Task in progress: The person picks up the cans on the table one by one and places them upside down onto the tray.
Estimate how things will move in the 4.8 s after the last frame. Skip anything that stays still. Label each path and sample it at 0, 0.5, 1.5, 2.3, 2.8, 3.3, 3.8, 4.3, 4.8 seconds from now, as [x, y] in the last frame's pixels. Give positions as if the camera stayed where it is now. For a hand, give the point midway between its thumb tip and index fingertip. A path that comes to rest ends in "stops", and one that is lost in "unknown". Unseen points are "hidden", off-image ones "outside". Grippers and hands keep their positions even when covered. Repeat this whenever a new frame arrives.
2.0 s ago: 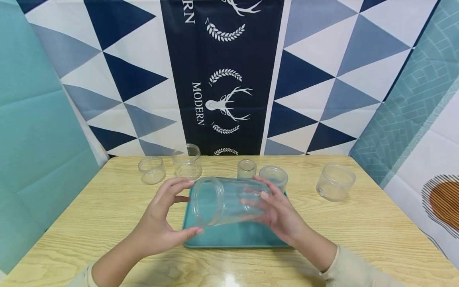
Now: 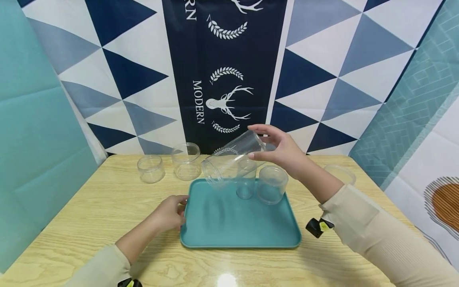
tall wide clear plastic can: [234, 159] [226, 160] [214, 179] stops
left hand: [195, 209] [194, 211] [194, 211] [194, 211] [193, 211] [192, 202] [186, 189] [177, 180] [166, 170]
right hand: [257, 142] [238, 143] [213, 164] [207, 170] [207, 167] [213, 175] [216, 188] [209, 198] [195, 199]

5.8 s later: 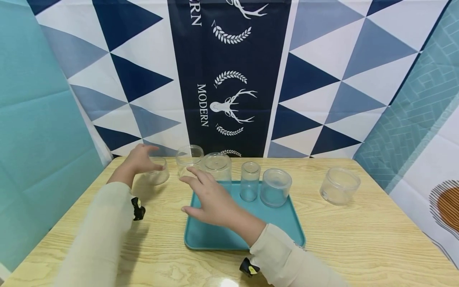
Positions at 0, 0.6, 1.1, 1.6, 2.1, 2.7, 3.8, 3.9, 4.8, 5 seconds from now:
short clear plastic can: [157, 171] [157, 171] [155, 172] [156, 172] [159, 175] [165, 186] [217, 218] [221, 220] [249, 222] [255, 218]
left hand: [168, 158] [171, 160] [168, 161] [168, 164] [170, 169] [174, 182] [224, 223] [229, 226] [240, 231] [236, 228]
right hand: [188, 193] [184, 192] [184, 193] [189, 197] [199, 199] [210, 197] [241, 201] [244, 201] [266, 205] [272, 203]

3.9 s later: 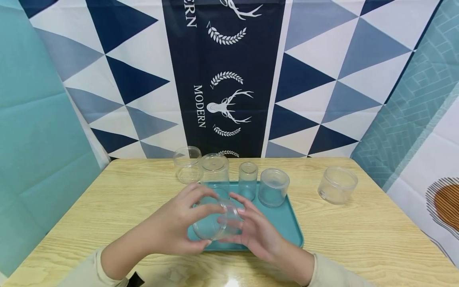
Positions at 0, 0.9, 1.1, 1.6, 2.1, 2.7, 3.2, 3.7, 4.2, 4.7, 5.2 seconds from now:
short clear plastic can: [217, 220] [245, 222] [251, 218] [266, 214] [274, 213] [276, 221] [278, 221] stops
left hand: [225, 226] [237, 231] [232, 228] [222, 220] [211, 216] [202, 215] [194, 221] [193, 222] [196, 224] [208, 224] [229, 221]
right hand: [241, 201] [263, 205] [269, 202] [281, 199] [284, 204] [280, 219] [279, 221] [277, 224] [276, 225] [281, 221] [290, 214]

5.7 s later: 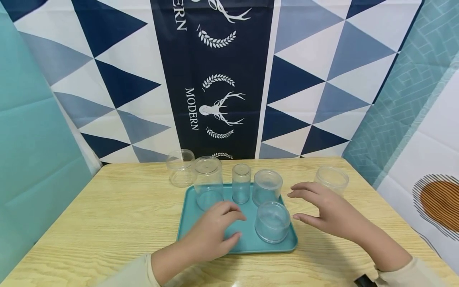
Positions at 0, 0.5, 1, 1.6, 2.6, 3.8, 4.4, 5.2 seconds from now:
medium clear plastic can with label: [331, 183] [331, 183] [331, 183] [331, 183] [325, 185] [316, 186] [309, 184] [300, 187]
left hand: [251, 227] [270, 223] [283, 214] [292, 204] [291, 192] [290, 188] [284, 187] [270, 181]
right hand: [297, 207] [315, 197] [321, 187] [323, 183] [328, 183] [322, 183] [316, 185] [309, 191]

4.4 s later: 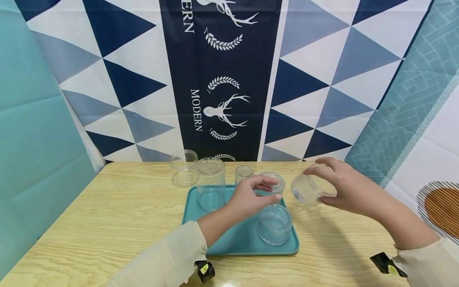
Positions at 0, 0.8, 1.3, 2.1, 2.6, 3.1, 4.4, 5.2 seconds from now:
medium clear plastic can with label: [313, 187] [305, 189] [295, 192] [278, 203] [269, 210] [262, 213] [227, 210] [226, 220]
left hand: [288, 189] [274, 183] [270, 180] [268, 188] [265, 198] [255, 199] [225, 195] [235, 209]
right hand: [319, 188] [313, 193] [305, 199] [282, 213] [280, 218] [281, 215] [306, 195] [298, 207]

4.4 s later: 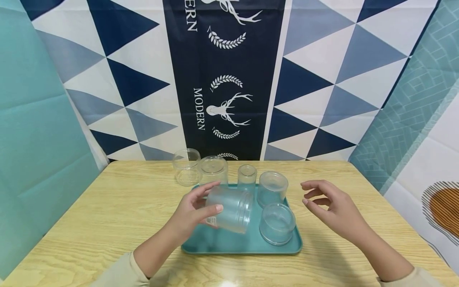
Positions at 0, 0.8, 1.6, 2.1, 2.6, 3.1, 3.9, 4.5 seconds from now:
medium clear plastic can with label: [229, 209] [229, 219] [236, 223] stops
left hand: [228, 194] [238, 208] [252, 217] [258, 220] [260, 220] [258, 219] [240, 212] [222, 208]
right hand: [310, 194] [302, 207] [299, 213] [298, 213] [299, 214] [300, 212] [304, 199] [286, 206]

